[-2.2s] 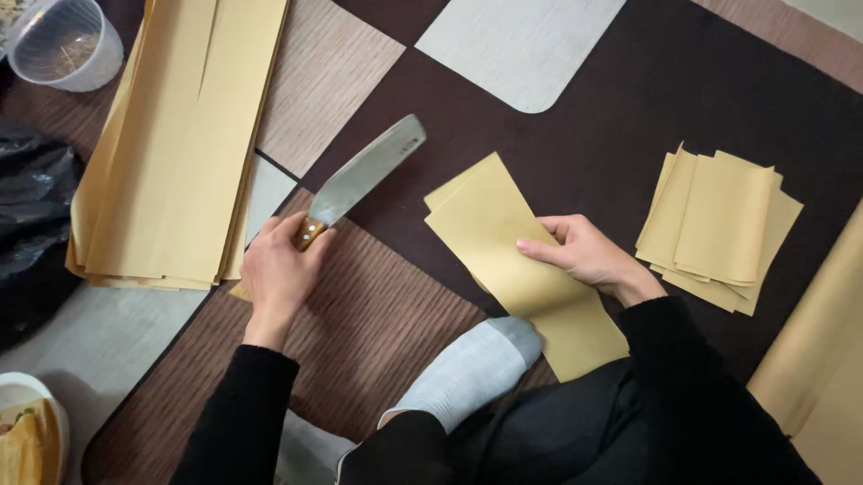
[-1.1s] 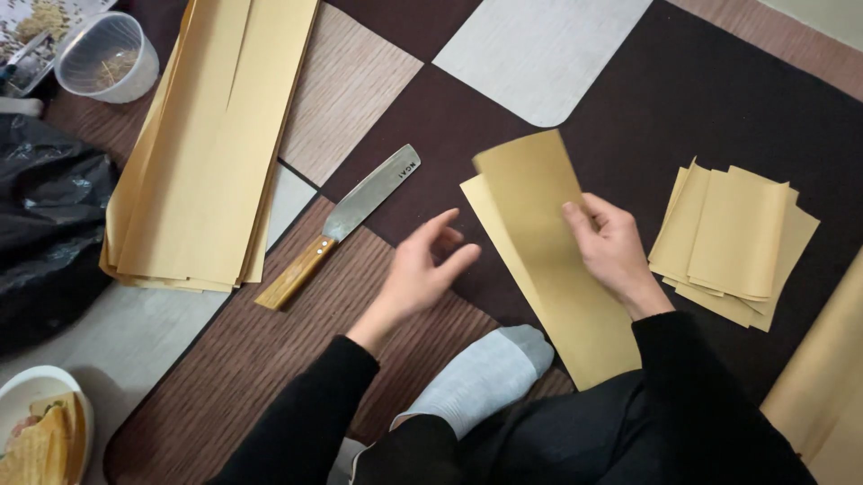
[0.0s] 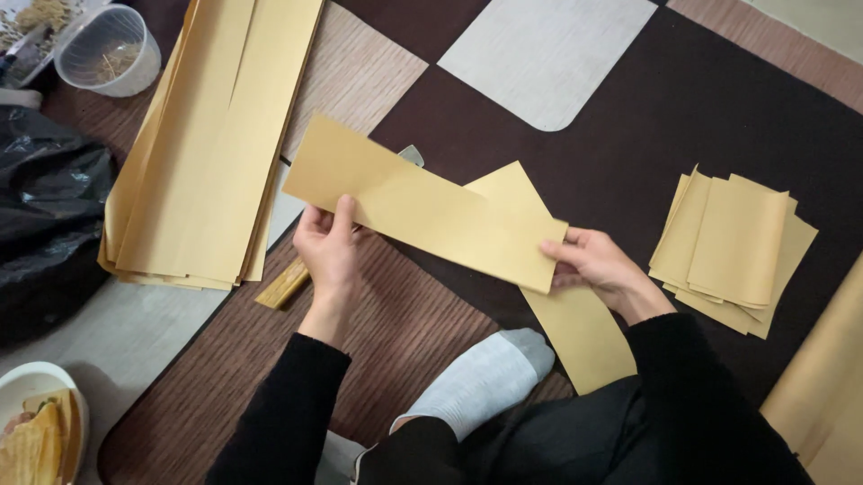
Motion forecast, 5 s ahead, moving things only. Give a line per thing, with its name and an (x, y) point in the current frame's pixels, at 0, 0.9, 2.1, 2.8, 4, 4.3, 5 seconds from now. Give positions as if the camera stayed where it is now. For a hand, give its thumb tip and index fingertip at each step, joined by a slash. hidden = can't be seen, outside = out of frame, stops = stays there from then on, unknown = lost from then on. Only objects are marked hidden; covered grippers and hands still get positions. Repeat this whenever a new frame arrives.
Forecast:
yellow paper strip: (425, 206) (477, 248) (484, 253) stops
left hand: (352, 197)/(341, 192) (496, 286)/(510, 254) (441, 265)/(441, 224) stops
right hand: (542, 247)/(543, 243) (541, 236)/(530, 248) (534, 254)/(536, 264) stops

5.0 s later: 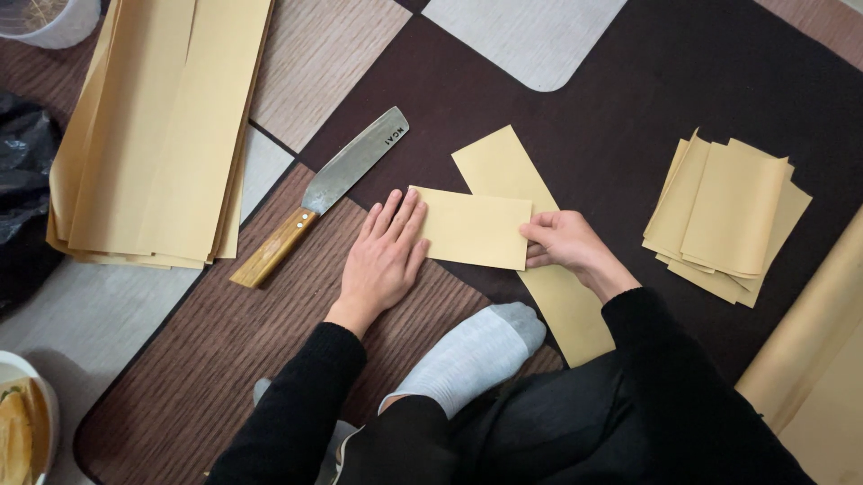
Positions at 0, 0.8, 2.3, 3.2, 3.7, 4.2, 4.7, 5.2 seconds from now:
left hand: (428, 242)/(425, 201) (431, 240)/(427, 199) (418, 285)/(416, 244) (414, 256)/(415, 224) (411, 258)/(414, 224) (410, 239)/(416, 205) (409, 292)/(412, 251) (409, 288)/(409, 260)
right hand: (523, 228)/(525, 237) (462, 216)/(454, 197) (425, 234)/(413, 212) (429, 223)/(412, 192) (427, 223)/(409, 197) (432, 225)/(411, 193) (430, 226)/(412, 193) (478, 233)/(478, 183)

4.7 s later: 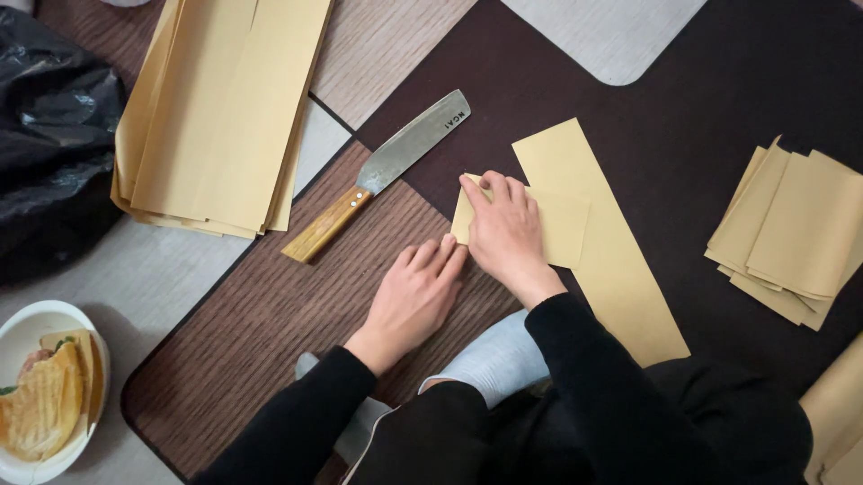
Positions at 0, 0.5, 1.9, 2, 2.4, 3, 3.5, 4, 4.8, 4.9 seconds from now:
knife with wooden handle: (378, 174) (378, 174) (378, 174) (378, 174) (378, 174) (378, 174) (378, 174) (365, 173) (405, 190) (404, 189)
yellow paper strip: (531, 222) (511, 224) (498, 229) (501, 230) (502, 231) (515, 242) (524, 234) (523, 220) (597, 187) (597, 189)
left hand: (457, 284)/(463, 244) (456, 281)/(458, 252) (445, 223)/(446, 225) (447, 221)/(446, 228) (452, 199)/(456, 201) (458, 201)/(463, 205) (456, 192)/(455, 200) (401, 205)/(392, 181) (397, 228)/(374, 204) (398, 230)/(373, 203)
right hand: (480, 219)/(464, 184) (530, 231)/(535, 179) (533, 231)/(530, 215) (536, 234)/(531, 220) (523, 253)/(520, 240) (525, 261)/(523, 268) (537, 253)/(544, 255) (533, 245)/(539, 245) (616, 212)/(606, 213) (615, 213)/(605, 215)

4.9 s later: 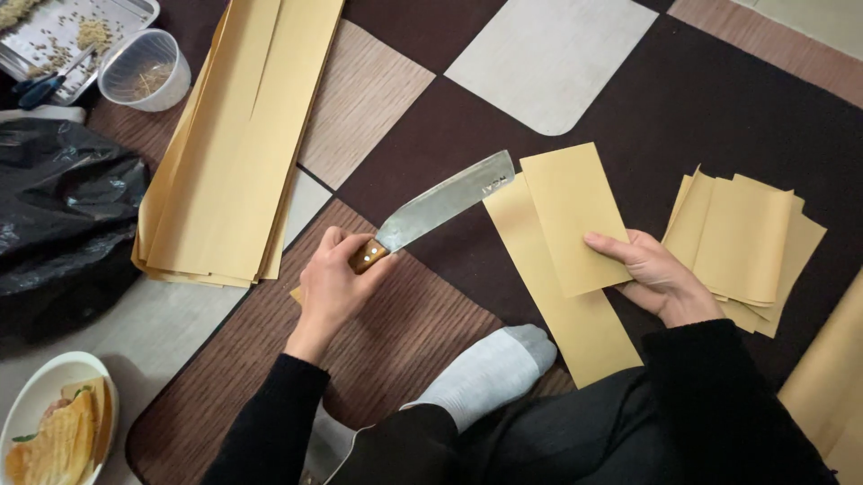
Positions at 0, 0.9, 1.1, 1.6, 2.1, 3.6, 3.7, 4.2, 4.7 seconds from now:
knife with wooden handle: (399, 229) (408, 235) (410, 233) (462, 228) (456, 223) (456, 218) (447, 220) (423, 221) (449, 223)
yellow paper strip: (577, 220) (579, 215) (573, 218) (538, 238) (533, 244) (541, 240) (546, 238) (556, 231) (541, 244)
left hand: (395, 265)/(373, 243) (401, 271)/(381, 245) (402, 270)/(383, 244) (448, 262)/(433, 233) (445, 258)/(431, 228) (444, 254)/(430, 222) (435, 256)/(422, 225) (414, 258)/(398, 227) (437, 258)/(425, 226)
right hand: (596, 239)/(589, 243) (596, 235)/(589, 239) (592, 237)/(586, 241) (556, 259)/(559, 263) (551, 262)/(560, 268) (558, 260)/(567, 265) (562, 259)/(569, 262) (574, 253)/(580, 256) (558, 263)/(567, 267)

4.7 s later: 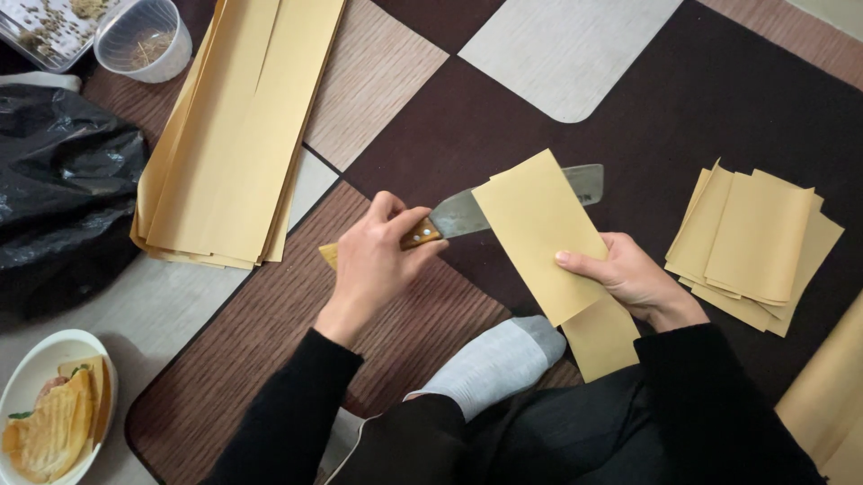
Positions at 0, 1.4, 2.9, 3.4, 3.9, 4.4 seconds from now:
knife with wooden handle: (458, 216) (428, 216) (449, 222) (463, 228) (433, 217) (468, 238)
yellow paper strip: (543, 238) (553, 235) (542, 255) (544, 257) (543, 259) (538, 270)
left hand: (438, 251)/(427, 217) (411, 253)/(398, 218) (429, 258)/(418, 221) (443, 262)/(432, 228) (411, 252)/(400, 216) (455, 268)/(444, 229)
right hand: (561, 259)/(569, 262) (571, 254)/(577, 259) (561, 272)/(571, 277) (564, 273)/(574, 277) (566, 274)/(577, 280) (554, 278)/(570, 284)

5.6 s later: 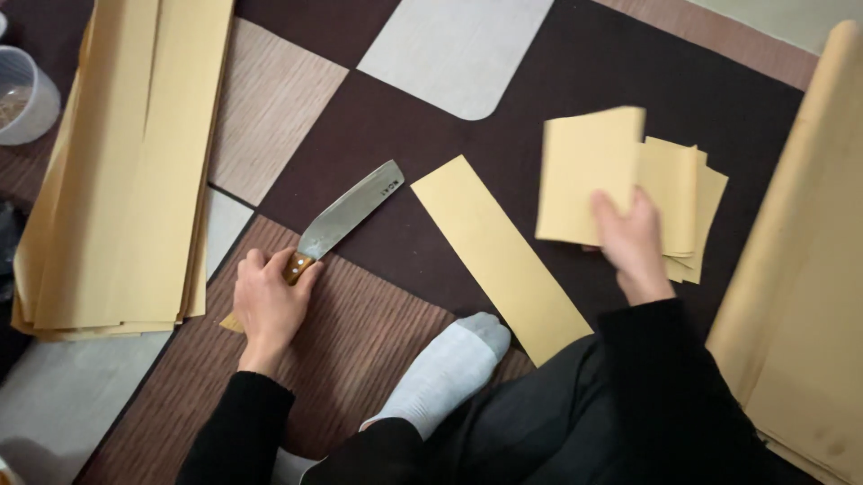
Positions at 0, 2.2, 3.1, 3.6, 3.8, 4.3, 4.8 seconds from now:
knife with wooden handle: (317, 241) (312, 207) stops
yellow paper strip: (589, 175) (647, 187) stops
yellow paper strip: (500, 259) (507, 255) (466, 237) (469, 232) (464, 223) stops
left hand: (320, 270)/(293, 256) (440, 265)/(445, 226) (397, 256)/(391, 240) (383, 245)/(368, 219) (379, 245)/(358, 215) (440, 240)/(431, 228) (502, 245)/(463, 160)

